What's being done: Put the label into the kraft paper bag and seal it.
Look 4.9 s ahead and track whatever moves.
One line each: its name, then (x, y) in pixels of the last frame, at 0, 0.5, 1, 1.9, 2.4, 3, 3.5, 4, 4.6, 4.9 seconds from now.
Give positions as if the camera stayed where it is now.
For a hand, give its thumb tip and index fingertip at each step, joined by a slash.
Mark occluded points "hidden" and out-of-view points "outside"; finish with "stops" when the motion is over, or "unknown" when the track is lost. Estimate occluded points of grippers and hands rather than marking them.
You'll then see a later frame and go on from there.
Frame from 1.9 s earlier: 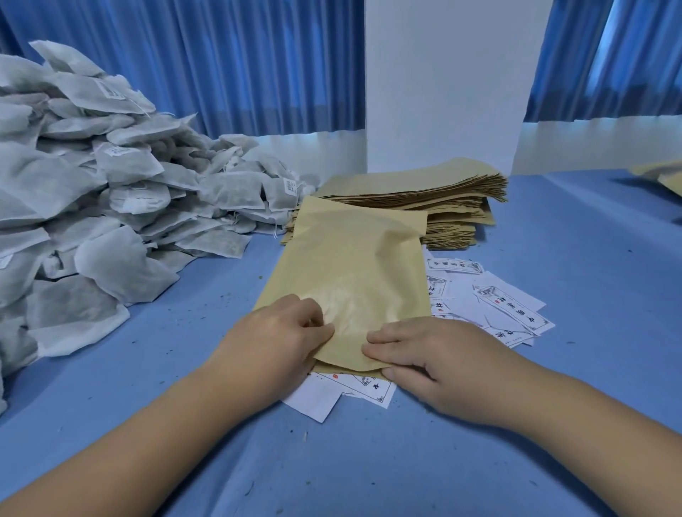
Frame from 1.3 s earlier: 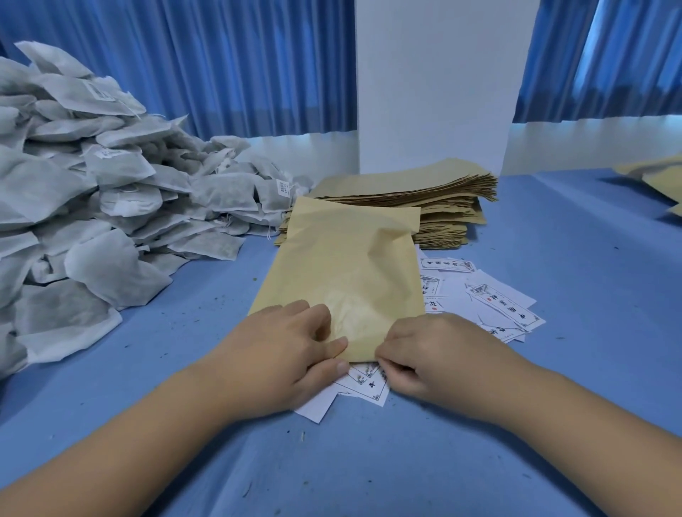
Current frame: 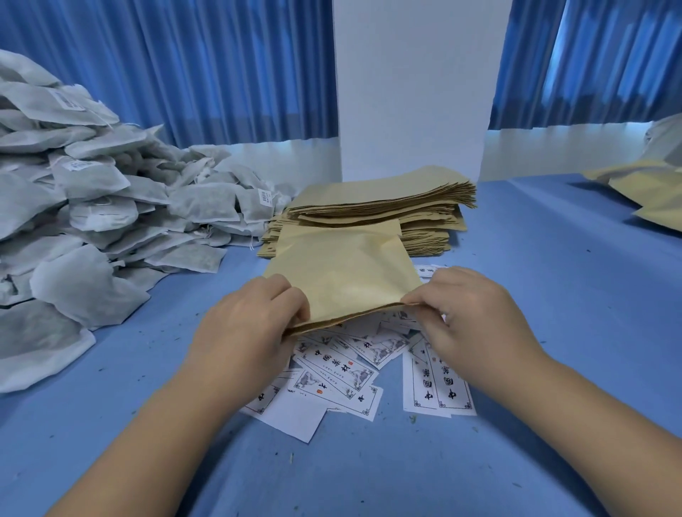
filled kraft paper bag: (343, 273) (336, 268) (339, 277) (344, 282) (348, 288) (352, 287) (352, 288) (349, 285) (367, 278) (384, 242)
left hand: (280, 345)/(295, 328) (261, 323)/(259, 320) (270, 338)/(271, 333) (299, 346)/(300, 340) (315, 327)/(316, 335) (332, 331)/(328, 342) (334, 328)/(331, 337) (337, 324)/(334, 332) (378, 342)/(350, 333) (324, 291)/(314, 267)
right hand: (418, 315)/(409, 309) (419, 302)/(414, 301) (421, 315)/(417, 315) (410, 334)/(405, 332) (403, 329)/(397, 333) (383, 331)/(383, 338) (384, 340)/(380, 330) (365, 336)/(387, 334) (388, 330)/(374, 291) (414, 300)/(412, 244)

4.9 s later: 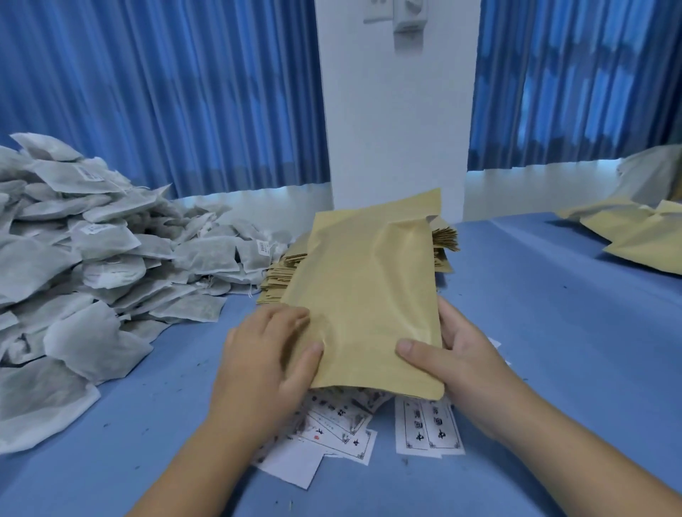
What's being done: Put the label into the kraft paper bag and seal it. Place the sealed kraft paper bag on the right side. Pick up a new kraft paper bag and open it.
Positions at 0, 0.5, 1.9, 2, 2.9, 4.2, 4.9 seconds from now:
filled kraft paper bag: (368, 296) (464, 275) (506, 217) stops
kraft paper bag: (304, 244) (304, 244) (304, 244) (304, 244) (346, 226) (383, 320) (337, 265)
left hand: (318, 339)/(309, 316) (369, 302)/(363, 313) (468, 270)/(472, 271) (413, 274)/(419, 273) (259, 312)/(268, 309) (241, 279)/(268, 296) (272, 298)/(283, 289)
right hand: (398, 346)/(395, 293) (497, 311)/(480, 290) (516, 286)/(503, 282) (472, 290)/(462, 285) (350, 262)/(340, 232) unknown

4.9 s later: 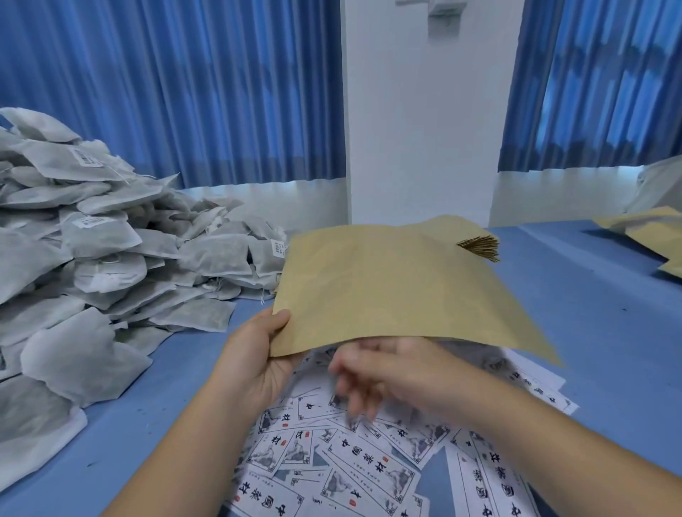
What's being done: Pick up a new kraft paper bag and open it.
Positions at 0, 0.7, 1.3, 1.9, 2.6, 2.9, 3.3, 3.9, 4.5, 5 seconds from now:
kraft paper bag: (394, 290) (481, 352) (496, 351) (497, 338) (339, 254) (332, 253) (329, 251) (331, 254) (327, 249) (339, 248)
left hand: (293, 314)/(306, 304) (366, 320)/(365, 339) (374, 345)/(384, 327) (370, 351)/(391, 319) (300, 295)/(319, 290) (298, 298)/(310, 300) (290, 294)/(306, 299) (296, 314)/(302, 305) (298, 282)/(317, 306) (304, 315)/(312, 311)
right hand: (339, 359)/(333, 373) (355, 305)/(361, 336) (359, 314)/(386, 345) (368, 328)/(389, 339) (308, 311)/(311, 307) (303, 303)/(299, 302) (298, 300)/(301, 299) (291, 325)/(301, 309) (302, 294)/(307, 306) (302, 297)/(313, 308)

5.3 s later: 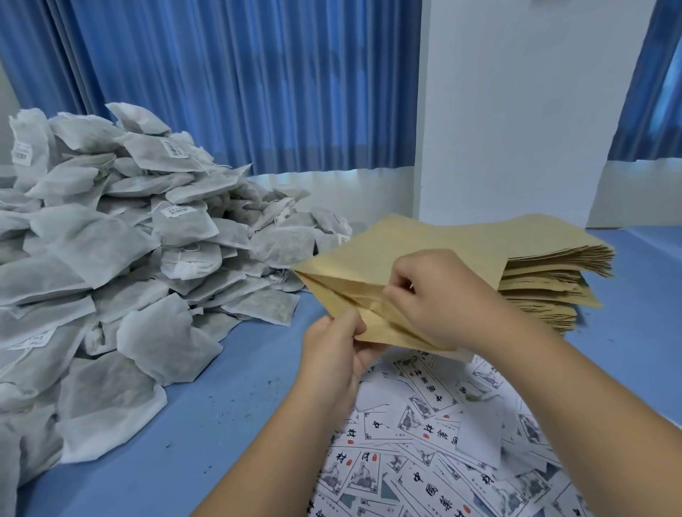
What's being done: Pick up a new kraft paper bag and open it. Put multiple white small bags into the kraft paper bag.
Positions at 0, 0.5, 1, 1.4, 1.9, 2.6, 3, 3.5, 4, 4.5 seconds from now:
kraft paper bag: (405, 256) (406, 260) (382, 282) (367, 277) (365, 273) (377, 263) (382, 262) (392, 265) (389, 266) (386, 268)
white sachet with barcode tag: (183, 223) (183, 223) (183, 223) (183, 223) (183, 223) (184, 222) (222, 231) (266, 409) (281, 416) (281, 416)
flat white sachet: (265, 306) (265, 306) (265, 306) (265, 306) (265, 306) (265, 306) (265, 306) (265, 306) (286, 335) (266, 327)
plump white sachet: (191, 260) (191, 260) (191, 260) (191, 260) (191, 260) (220, 263) (238, 264) (285, 312) stops
left hand: (366, 328)/(374, 315) (345, 338)/(358, 323) (356, 333)/(353, 324) (338, 324)/(336, 316) (331, 302)/(328, 311) (195, 257)/(195, 229) (207, 244)/(214, 234) (263, 422)/(286, 385) (324, 348)/(302, 329) (277, 330)/(275, 322)
right hand: (383, 287)/(394, 300) (350, 312)/(353, 304) (425, 249)/(405, 246) (404, 286)/(383, 263) (401, 274)/(380, 265) (402, 287)/(383, 276) (411, 278)/(378, 270) (422, 276)/(385, 260) (422, 281)/(394, 271) (417, 283)/(384, 274)

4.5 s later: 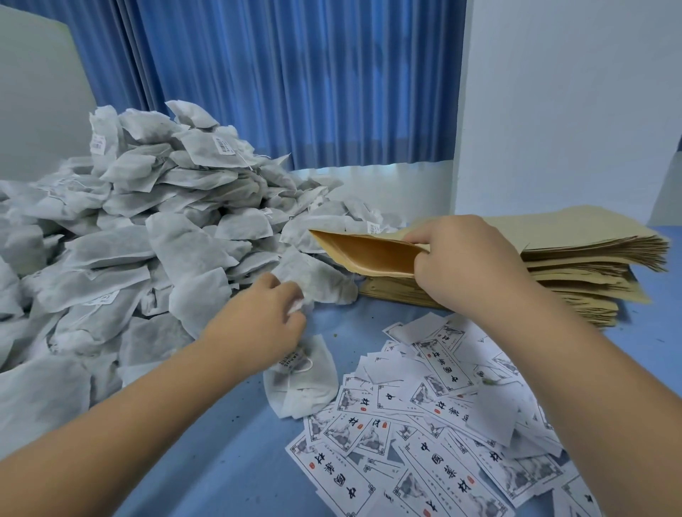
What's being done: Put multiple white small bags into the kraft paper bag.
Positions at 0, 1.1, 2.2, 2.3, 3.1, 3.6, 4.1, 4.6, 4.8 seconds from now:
kraft paper bag: (405, 248) (400, 252) (421, 248) (420, 247) (422, 251) (417, 251) (412, 249) (418, 253) (417, 256)
white sachet with barcode tag: (300, 378) (256, 412) (377, 292) (377, 293) (379, 269) (379, 277) (395, 265) (406, 266) (403, 268)
flat white sachet: (295, 306) (289, 362) (382, 272) (387, 275) (375, 253) (383, 252) (391, 251) (398, 250) (396, 252)
left hand: (301, 304)/(301, 298) (289, 391)/(263, 361) (368, 303)/(382, 280) (374, 300)/(376, 291) (382, 257)/(357, 246) (352, 283)/(371, 266) (371, 256)/(372, 257) (313, 279)/(295, 258) (329, 285)/(295, 255)
right hand: (435, 263)/(404, 254) (429, 270)/(403, 260) (436, 263)/(404, 260) (434, 262)/(403, 259) (428, 253)/(407, 251) (425, 256)/(399, 256) (427, 249)/(399, 250) (442, 248)/(412, 233) (439, 253)/(415, 247)

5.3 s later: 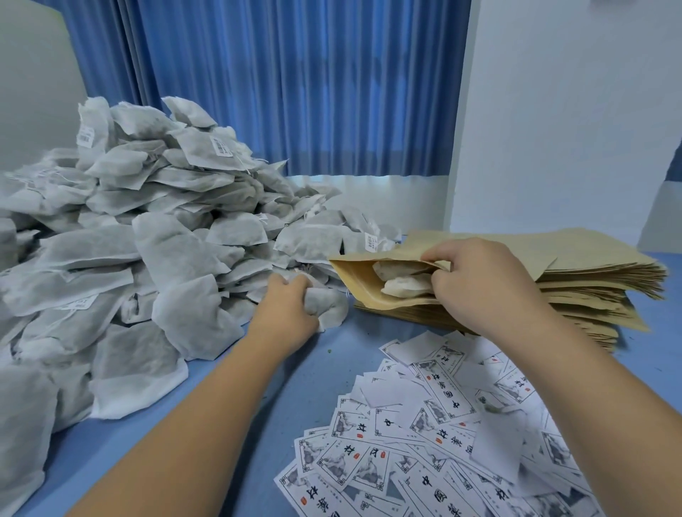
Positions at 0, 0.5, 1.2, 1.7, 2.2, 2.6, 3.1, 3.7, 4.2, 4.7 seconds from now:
kraft paper bag: (421, 272) (423, 273) (430, 258) (420, 264) (418, 269) (416, 284) (403, 277) (396, 285) (393, 281) (406, 278)
plump white sachet: (320, 303) (335, 327) (408, 302) (402, 290) (391, 289) (383, 316) (381, 309) (379, 299) (370, 293) (379, 289)
wide white sachet: (195, 318) (195, 318) (195, 318) (195, 318) (195, 318) (195, 318) (195, 318) (195, 318) (194, 302) (298, 265)
left hand: (313, 319)/(307, 298) (329, 343)/(333, 317) (383, 327)/(400, 277) (378, 310)/(390, 275) (360, 298)/(376, 279) (371, 310)/(363, 239) (358, 277)/(348, 274) (364, 300)/(359, 272) (222, 322)/(211, 292) (303, 290)/(303, 259)
right hand: (444, 276)/(426, 269) (443, 274)/(416, 258) (454, 273)/(429, 273) (428, 274)/(405, 273) (435, 270)/(419, 268) (417, 281)/(391, 284) (395, 286)/(355, 295) (408, 279)/(368, 256) (414, 284)/(383, 261) (422, 277)/(391, 260)

